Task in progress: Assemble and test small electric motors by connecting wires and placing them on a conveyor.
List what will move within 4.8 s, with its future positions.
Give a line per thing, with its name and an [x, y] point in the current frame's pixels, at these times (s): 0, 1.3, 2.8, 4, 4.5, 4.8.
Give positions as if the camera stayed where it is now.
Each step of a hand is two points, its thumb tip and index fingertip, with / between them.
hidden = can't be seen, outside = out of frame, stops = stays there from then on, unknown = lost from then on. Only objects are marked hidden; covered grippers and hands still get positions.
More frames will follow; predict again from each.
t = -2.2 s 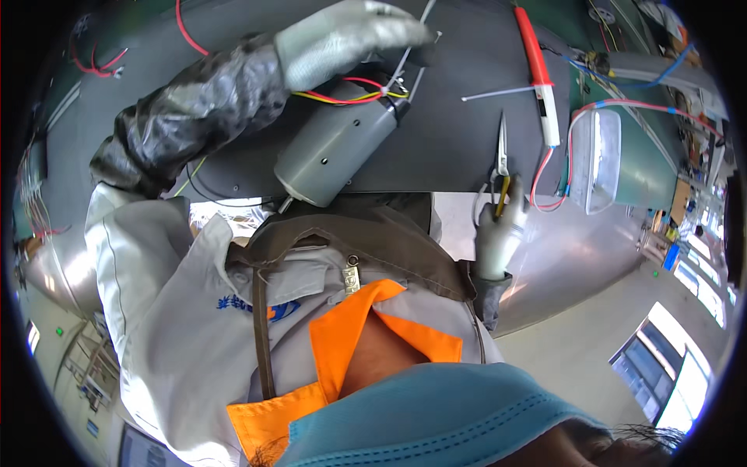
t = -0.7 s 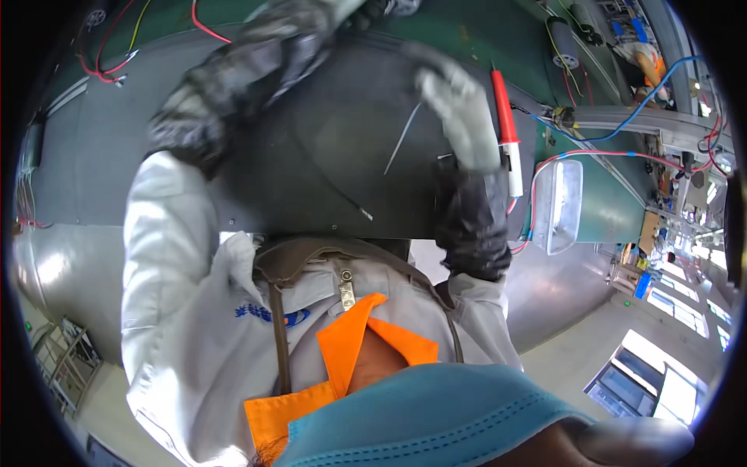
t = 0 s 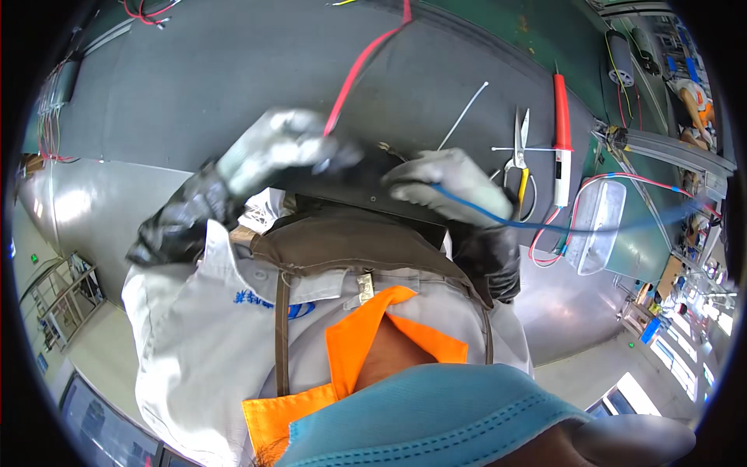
grey motor with wires: [620, 58] [620, 58] [620, 58] [620, 58] [602, 36] outside
red and white test probe: [563, 138] [563, 138] [464, 3] [593, 159] [588, 163] [584, 165]
blue test lead with clip: [438, 187] [488, 192] [476, 174] [549, 107] stops
left hand: [303, 124]/[322, 140] [470, 93]/[474, 108] [422, 92]/[443, 105] [164, 65]/[154, 27] [456, 74]/[482, 54] [451, 60]/[471, 47]
right hand: [409, 190]/[403, 176] [474, 165]/[503, 133] [497, 34]/[495, 22] [544, 175]/[561, 168] [605, 46]/[616, 62] [569, 14]/[571, 11]

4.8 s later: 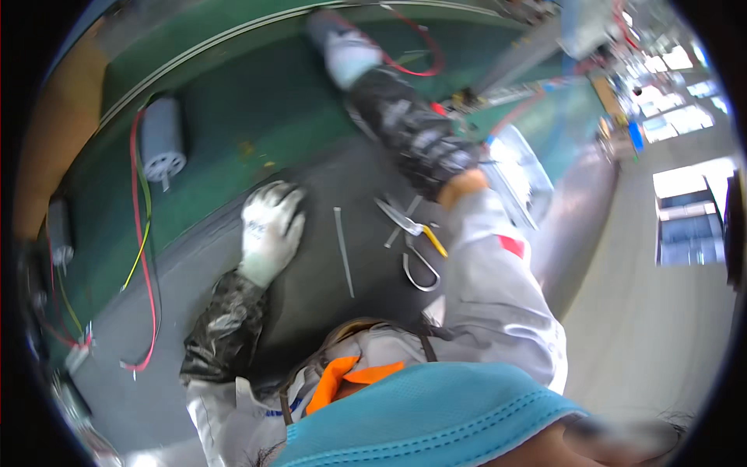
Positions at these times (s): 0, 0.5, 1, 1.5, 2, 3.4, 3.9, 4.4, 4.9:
grey motor with wires: [330, 32] [294, 51] [282, 301] [288, 318] [282, 293] [325, 327] [326, 329] [325, 328] [332, 328]
white zip tie: [344, 251] [344, 251] [344, 251] [344, 251] [344, 251] [346, 324] [312, 293] [317, 291] [329, 271]
left hand: [300, 215]/[301, 191] [284, 192]/[288, 173] [260, 250]/[251, 219] [215, 278]/[223, 262] [242, 260]/[230, 277] [299, 277]/[288, 309] [299, 281]/[290, 283] [283, 287]/[303, 281] [314, 283]/[311, 270]
right hand: [339, 47]/[338, 41] [298, 78]/[314, 40] [327, 345]/[302, 301] [294, 321]/[277, 306] [313, 313]/[300, 303] [395, 320]/[380, 321] [354, 310]/[338, 298] [355, 294]/[342, 285] [354, 266]/[338, 240]

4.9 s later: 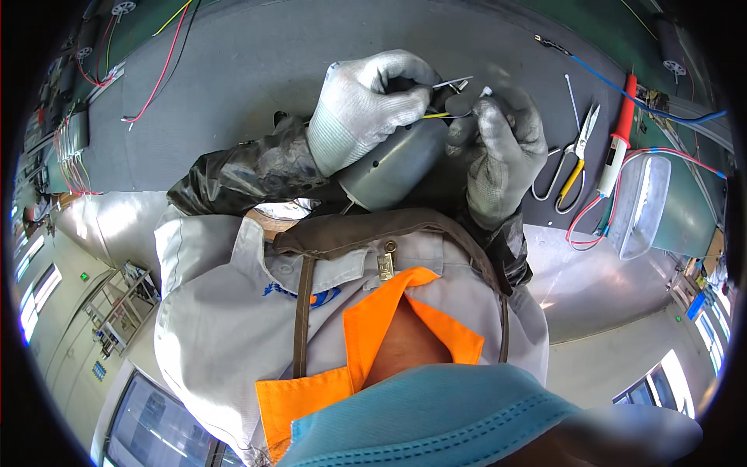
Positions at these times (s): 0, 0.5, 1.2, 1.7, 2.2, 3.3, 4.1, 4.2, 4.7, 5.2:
grey motor with wires: [399, 158] [400, 160] [425, 165] [403, 167] [403, 162] [408, 159] outside outside hidden hidden
yellow-handled scissors: [575, 155] [575, 155] [575, 155] [575, 155] [575, 155] [513, 170] [532, 166] [534, 165] [544, 163] [544, 163]
blue test lead with clip: [574, 56] [574, 56] [574, 56] [574, 56] [574, 56] [574, 56] [574, 56] [574, 56] [512, 100] [522, 200]
white zip tie: [453, 93] [459, 91] [490, 95] [472, 112] [494, 112] [479, 75] hidden hidden hidden hidden
left hand: [423, 95]/[430, 81] [441, 96]/[448, 86] [446, 112]/[458, 97] [429, 118]/[449, 106] [429, 129]/[448, 101] [437, 62]/[468, 33] outside outside [326, 179]/[335, 174] [445, 85]/[475, 90]
right hand: [489, 108]/[490, 72] [474, 102]/[468, 59] [523, 86]/[516, 82] [511, 99]/[487, 99] [534, 94]/[539, 76] [492, 196]/[516, 148] [499, 2]/outside [503, 13]/outside [513, 132]/[505, 103] [498, 168]/[528, 120]

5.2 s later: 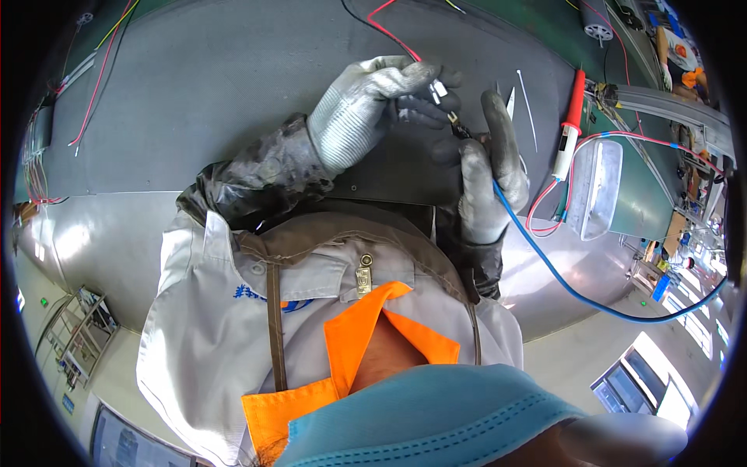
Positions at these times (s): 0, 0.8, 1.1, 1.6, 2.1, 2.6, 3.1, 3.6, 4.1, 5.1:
grey motor with wires: [595, 19] [595, 19] [595, 19] [595, 19] [595, 19] [595, 19] outside [549, 4] [324, 128] [329, 121]
red and white test probe: [571, 123] [571, 123] [571, 107] [483, 5] [568, 109] stops
blue test lead with clip: [488, 175] [478, 157] [473, 161] [471, 150] [459, 150] [557, 128] [561, 83] stops
white zip tie: [528, 110] [528, 110] [528, 110] [528, 110] [528, 110] [528, 110] [528, 110] [528, 110] [528, 110] [509, 105]
left hand: [416, 66]/[441, 76] [426, 89]/[440, 93] [407, 84]/[426, 87] [430, 81]/[447, 83] [411, 68]/[436, 93] [181, 26]/[151, 22] [421, 61]/[446, 33] [423, 29]/[442, 2] [341, 75]/[356, 36] [311, 54]/[305, 55]
right hand: [463, 146]/[490, 101] [486, 135]/[515, 94] [562, 123]/[575, 112] [512, 36]/[509, 19] [557, 141]/[573, 123] [539, 140]/[544, 123] [578, 24]/[587, 3] [537, 24]/[564, 20] [405, 118]/[392, 59] [510, 83]/[509, 74]

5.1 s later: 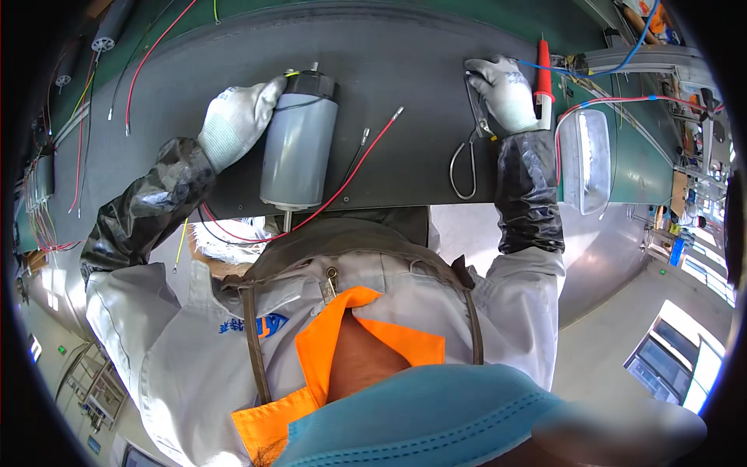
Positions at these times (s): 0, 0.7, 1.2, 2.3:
grey motor with wires: [299, 142] [263, 157] [272, 153] [296, 153]
white zip tie: [476, 93] [307, 123] [272, 107] [338, 71]
left hand: [277, 85]/[274, 87] [258, 95]/[254, 127] [261, 91]/[272, 103] [327, 95]/[330, 90]
right hand: [475, 73]/[472, 64] [349, 117]/[341, 96] [313, 118]/[308, 96] [369, 69]/[363, 39]

